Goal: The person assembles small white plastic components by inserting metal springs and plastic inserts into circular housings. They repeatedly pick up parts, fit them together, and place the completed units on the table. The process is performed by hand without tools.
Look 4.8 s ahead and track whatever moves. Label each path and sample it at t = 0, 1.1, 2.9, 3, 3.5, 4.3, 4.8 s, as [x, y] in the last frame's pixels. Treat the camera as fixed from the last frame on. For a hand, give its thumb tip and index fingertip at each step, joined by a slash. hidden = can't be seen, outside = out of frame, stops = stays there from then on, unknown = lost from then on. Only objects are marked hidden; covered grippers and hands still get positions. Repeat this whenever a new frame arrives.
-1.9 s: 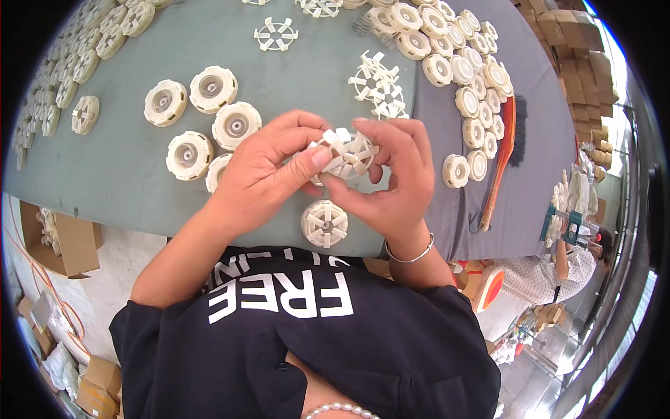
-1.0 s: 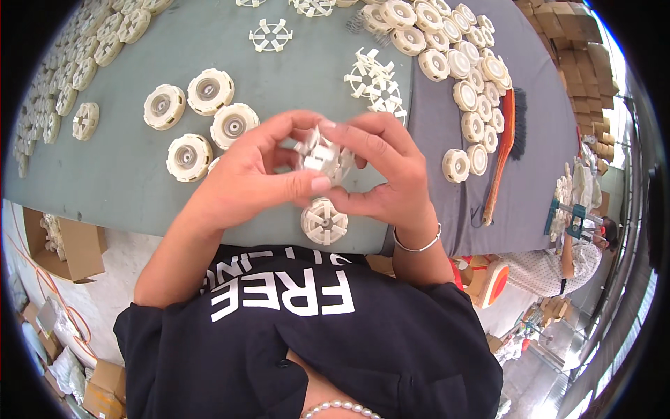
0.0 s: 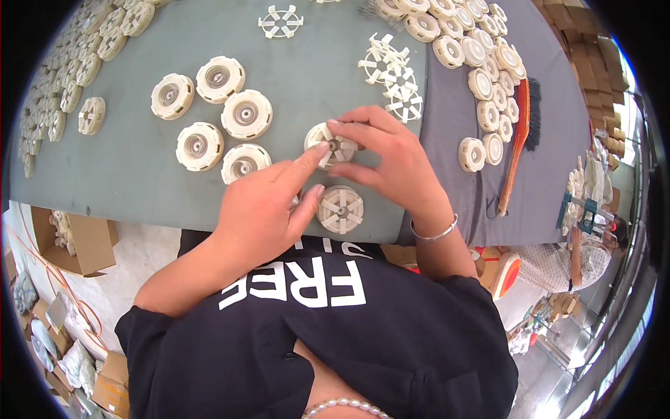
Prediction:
white spoked plastic insert: hidden [160, 139] [214, 98] [211, 86] [210, 90] [209, 97] [216, 101]
round cream plastic housing: [172, 96] [175, 94] [232, 39] [234, 41] [148, 35] stops
round cream plastic housing: [220, 80] [220, 80] [220, 80] [220, 80] [220, 80] [246, 47] [248, 48]
white spoked plastic insert: hidden [402, 84] [236, 38] [237, 39] [147, 34] stops
white spoked plastic insert: hidden hidden hidden hidden [272, 17] [278, 21] [255, 47]
left hand: [312, 194]/[323, 160] [180, 113]/[159, 79] [227, 50]/[227, 28] [228, 47]/[220, 24] [263, 88]/[265, 38] [239, 72]/[236, 37] [241, 63]/[242, 39]
right hand: [338, 170]/[332, 126] [414, 89]/[406, 81] [246, 60]/[238, 25] [246, 58]/[241, 24] [286, 27]/[287, 14] [286, 44]/[285, 10] [263, 71]/[252, 36]

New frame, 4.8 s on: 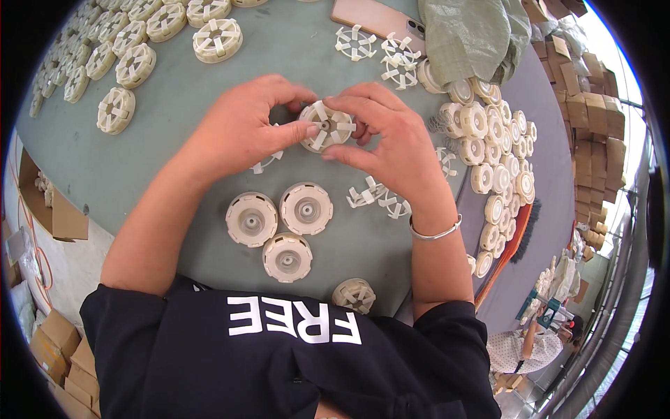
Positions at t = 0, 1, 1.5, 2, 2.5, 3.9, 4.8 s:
white spoked plastic insert: [266, 159] [271, 161] [274, 161] [285, 167] [277, 189] [261, 202] [257, 215]
round cream plastic housing: [325, 126] [335, 110] stops
round cream plastic housing: [306, 207] [327, 175] [328, 173] [329, 176] [331, 176] [214, 76] [214, 76]
round cream plastic housing: [252, 219] [252, 219] [252, 219] [252, 219] [252, 219] [309, 196] [312, 193]
white spoked plastic insert: [329, 124] [335, 107] stops
white spoked plastic insert: [366, 193] [366, 193] [358, 171] [380, 156] [333, 173] [214, 73] [214, 73]
white spoked plastic insert: [395, 201] [395, 201] [395, 201] [395, 201] hidden [357, 182] [313, 192]
left hand: [306, 131]/[313, 100] [307, 206]/[321, 148] [300, 191]/[315, 142] [313, 187]/[317, 147] [311, 180]/[319, 141] [296, 221]/[308, 163] [290, 213]/[299, 163]
right hand: [328, 154]/[330, 109] [392, 145]/[400, 113] [366, 189]/[363, 140] [382, 181]/[392, 136] [334, 201]/[344, 157] [365, 205]/[371, 161] [328, 215]/[314, 174]

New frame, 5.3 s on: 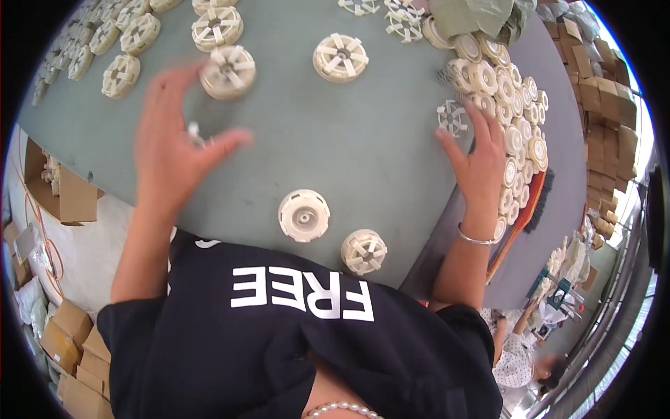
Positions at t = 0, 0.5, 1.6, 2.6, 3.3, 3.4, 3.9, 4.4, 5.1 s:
white spoked plastic insert: [198, 136] [289, 194] [269, 196] [242, 140] [330, 90] [313, 97] [252, 126] [204, 156] [204, 156]
round cream plastic housing: [340, 58] [340, 58] [340, 58] [293, 32] outside stops
round cream plastic housing: [228, 71] [231, 81] [231, 81] [198, 78] hidden hidden hidden hidden hidden
round cream plastic housing: [304, 215] [319, 173] [315, 180] [252, 84] hidden hidden hidden hidden hidden
cream housing with spoked insert: [363, 251] [363, 251] [363, 251] [309, 69] [257, 26] stops
white spoked plastic insert: [340, 56] [340, 56] [340, 56] [293, 30] outside stops
white spoked plastic insert: [228, 69] [231, 79] [231, 79] [199, 75] hidden hidden hidden hidden hidden
white spoked plastic insert: [452, 118] [392, 161] [316, 180] [255, 80] hidden hidden hidden hidden hidden
round cream plastic housing: hidden hidden hidden [436, 27] [372, 35] [344, 39] [345, 80] [290, 144] [294, 154]
round cream plastic housing: hidden hidden hidden hidden hidden hidden [368, 42] [344, 102] [344, 130]
round cream plastic housing: hidden hidden hidden hidden [420, 101] [379, 162] stops
white spoked plastic insert: hidden hidden hidden hidden [321, 11] [321, 11] [321, 11] [321, 11] [272, 90]
white spoked plastic insert: hidden hidden hidden hidden outside outside outside outside [376, 66]
tangled bunch of metal springs: hidden hidden hidden hidden [422, 133] [410, 172] stops
left hand: [250, 137]/[217, 68] [317, 210]/[328, 144] [302, 197]/[315, 142] [266, 125]/[234, 54] [331, 99]/[351, 44] [328, 95]/[344, 40] [327, 130]/[334, 75] [281, 135]/[271, 128] [278, 116]/[273, 68]
right hand: [446, 123]/[465, 102] [402, 147]/[413, 131] [339, 207]/[322, 161] [278, 104]/[308, 35] [418, 81]/[424, 57] [469, 58]/[478, 50] [432, 57]/[434, 38] [356, 115]/[346, 73] [388, 97]/[391, 85]

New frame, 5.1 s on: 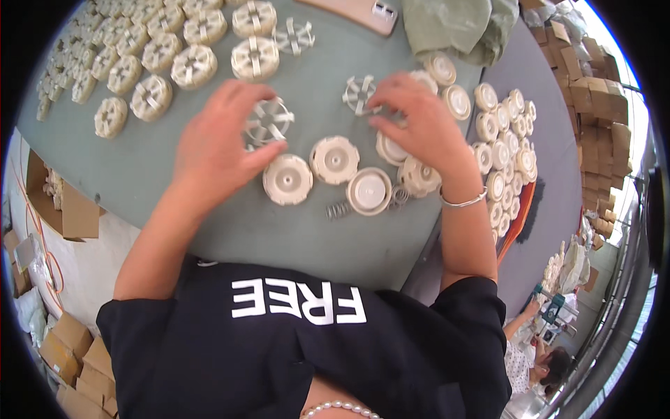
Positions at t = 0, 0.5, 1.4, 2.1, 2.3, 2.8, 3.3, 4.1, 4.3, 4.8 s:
round cream plastic housing: [287, 179] [287, 179] [287, 179] [291, 192] [310, 191] [310, 191] [302, 190] [288, 189] [291, 197] [288, 199]
round cream plastic housing: [335, 160] [335, 160] [335, 160] [335, 160] [335, 160] [335, 160] [331, 139] stops
white spoked plastic insert: [267, 122] [243, 145] stops
white spoked plastic insert: [362, 95] [361, 96] [361, 96] [372, 97] [377, 95] [341, 135] [331, 138] stops
white spoked plastic insert: hidden hidden hidden hidden hidden hidden hidden [380, 86] [376, 86] [297, 197]
metal coil spring: [338, 211] [344, 204] [282, 182] [291, 193] [291, 193] [291, 193] [290, 191] [287, 188] [290, 197] hidden
metal coil spring: hidden [357, 206] [335, 157] [334, 157] [334, 157] [334, 157] hidden hidden hidden hidden
left hand: [274, 145]/[268, 100] [264, 169]/[258, 122] [288, 199]/[288, 169] [289, 220]/[299, 151] [323, 196]/[336, 130] [314, 170]/[312, 115] [312, 187]/[324, 138] [284, 217]/[285, 162] [291, 229]/[287, 170] [260, 191]/[276, 173]
right hand: [375, 124]/[378, 112] [346, 226]/[346, 206] [346, 170]/[346, 156] [366, 97]/[374, 79] [378, 104]/[390, 73] [353, 154]/[352, 113] [335, 160]/[338, 123] [375, 82]/[378, 65] [370, 105]/[374, 69] [314, 220]/[293, 179]

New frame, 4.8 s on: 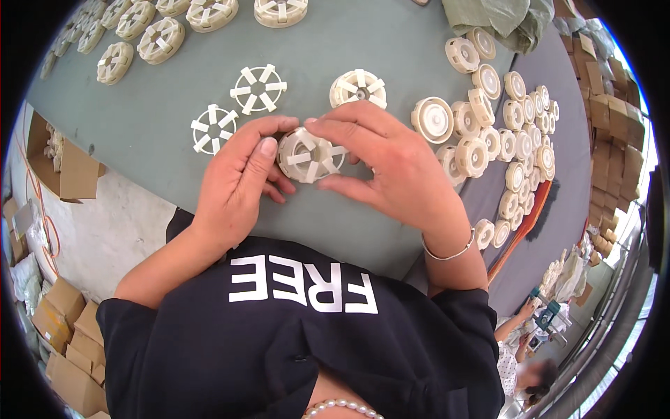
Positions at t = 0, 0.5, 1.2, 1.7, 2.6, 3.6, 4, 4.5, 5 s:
round cream plastic housing: [304, 156] [307, 172] hidden hidden hidden hidden hidden hidden hidden
round cream plastic housing: [391, 155] [391, 155] [334, 187] [317, 149] [317, 149] [317, 149] [317, 149] [317, 149] [319, 159]
round cream plastic housing: [432, 119] [432, 119] [432, 119] [432, 119] [432, 115] [388, 156] [386, 161] stops
white spoked plastic insert: [314, 154] [307, 171] hidden hidden hidden hidden hidden hidden hidden
tangled bunch of metal springs: [424, 166] [424, 166] [424, 166] [388, 176] [347, 174] [340, 162] [365, 165] [341, 156] [345, 193]
metal coil spring: hidden hidden hidden hidden hidden hidden hidden [410, 162] [390, 162]
left hand: [272, 144]/[292, 127] [300, 204]/[307, 128] [321, 198]/[340, 154] [382, 199]/[393, 140] [332, 149]/[356, 153] [337, 164]/[345, 136] [359, 169]/[367, 141] [329, 144]/[342, 134] [341, 172]/[344, 164]
right hand: [330, 182]/[312, 132] [338, 187]/[330, 138] [387, 191]/[398, 166] [392, 187]/[400, 150] [431, 137]/[442, 110] [392, 179]/[406, 152] [379, 193]/[383, 158] [398, 173]/[413, 155] [381, 199]/[415, 170]

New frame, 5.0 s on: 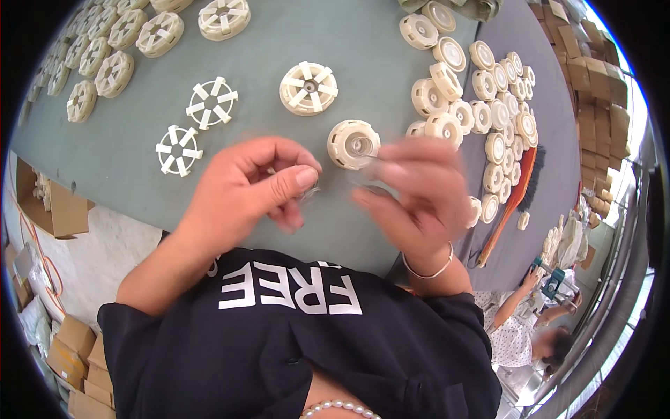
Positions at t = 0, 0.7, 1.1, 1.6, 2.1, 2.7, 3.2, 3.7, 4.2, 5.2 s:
white spoked plastic insert: [178, 150] [178, 150] [178, 150] [178, 150] [178, 150] [178, 150] [175, 150] [341, 220] [424, 197] [385, 153]
round cream plastic housing: [443, 129] [444, 133] [367, 214] [351, 224] stops
round cream plastic housing: [419, 133] [419, 133] [419, 133] [389, 165] [385, 154] stops
tangled bunch of metal springs: [306, 191] hidden hidden [264, 196] [327, 251] [193, 184] [142, 166] [276, 220] [306, 209] hidden
metal coil spring: hidden hidden hidden hidden hidden [408, 162] [391, 154] [391, 154] [391, 154] hidden
left hand: [302, 170]/[307, 161] [287, 207]/[285, 154] [281, 200]/[276, 134] [267, 215]/[292, 159] [311, 264]/[318, 242] [179, 177]/[197, 145] [178, 162]/[157, 137] [309, 221]/[300, 215] [312, 224]/[324, 198] [338, 209]/[375, 175]
right hand: [343, 192]/[371, 157] [431, 143]/[460, 110] [362, 223]/[375, 178] [378, 199]/[397, 166] [332, 274]/[337, 245] [403, 166]/[411, 158] [411, 164]/[418, 155] [335, 239]/[352, 190] [405, 216]/[425, 173] [393, 181]/[389, 135]

